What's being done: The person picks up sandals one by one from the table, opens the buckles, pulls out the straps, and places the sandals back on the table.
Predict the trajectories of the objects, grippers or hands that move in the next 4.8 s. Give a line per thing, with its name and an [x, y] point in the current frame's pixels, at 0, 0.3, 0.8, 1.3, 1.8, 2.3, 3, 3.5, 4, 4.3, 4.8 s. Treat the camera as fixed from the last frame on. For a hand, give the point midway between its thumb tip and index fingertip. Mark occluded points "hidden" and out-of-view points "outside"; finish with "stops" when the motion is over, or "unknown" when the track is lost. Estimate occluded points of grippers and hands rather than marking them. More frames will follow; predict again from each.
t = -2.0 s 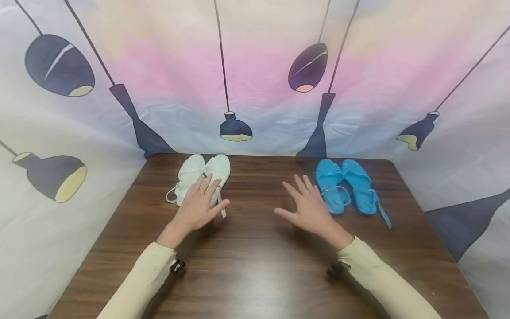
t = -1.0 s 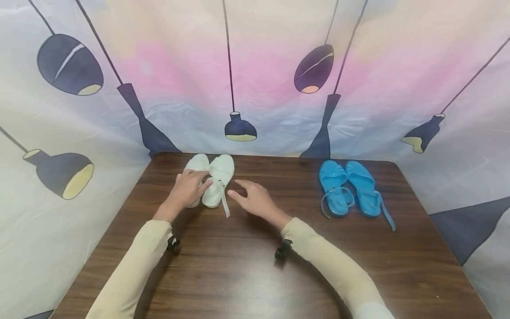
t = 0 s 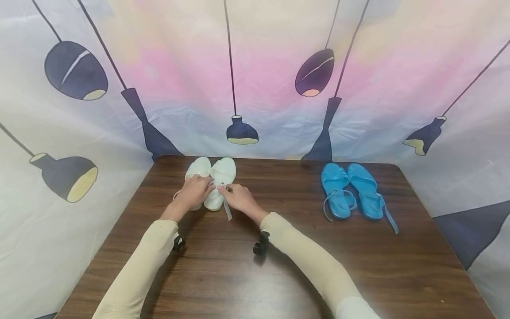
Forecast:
white sandal: [220, 183] [220, 184] [222, 186] [235, 185] [259, 186] [277, 197] [286, 212] stops
left hand: [207, 183] [206, 184] [212, 182] [224, 181] [248, 185] [268, 196] [277, 210] [276, 213] [275, 216] [284, 212] [289, 220]
right hand: [215, 187] [213, 188] [219, 188] [234, 187] [258, 190] [277, 200] [287, 215] [286, 220] [287, 223] [290, 224] [292, 229]

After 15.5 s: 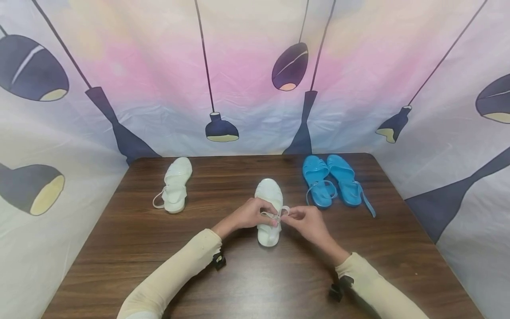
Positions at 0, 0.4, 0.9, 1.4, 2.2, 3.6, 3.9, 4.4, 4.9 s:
left hand: [272, 222] [271, 222] [272, 221] [272, 221] [271, 218] [266, 217] [262, 215] [263, 212] [268, 216]
right hand: [277, 217] [279, 212] [291, 210] [296, 222] [286, 223] [269, 219] stops

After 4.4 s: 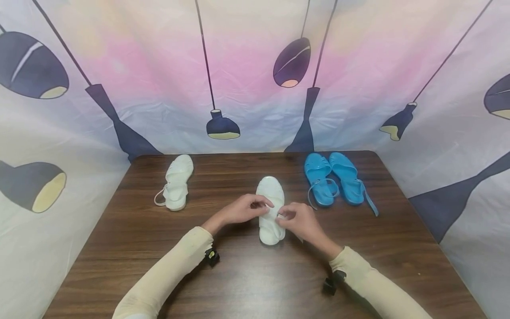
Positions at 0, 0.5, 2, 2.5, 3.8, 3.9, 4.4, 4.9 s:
left hand: [264, 210] [269, 215] [267, 200] [269, 215] [262, 215] stops

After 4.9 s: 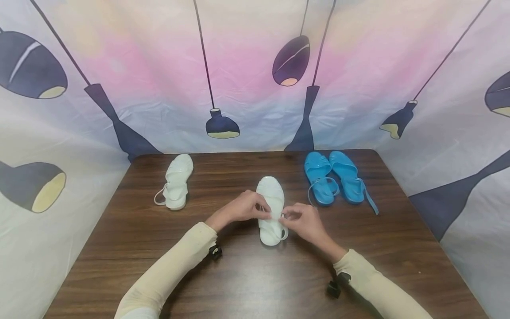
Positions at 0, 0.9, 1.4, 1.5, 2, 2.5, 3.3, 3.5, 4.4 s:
left hand: [265, 217] [261, 214] [263, 201] [265, 201] [270, 197] [256, 198] [260, 225] [260, 225] [253, 216]
right hand: [274, 219] [275, 218] [276, 215] [277, 215] [282, 216] [284, 211] [272, 217] [272, 217] [266, 210]

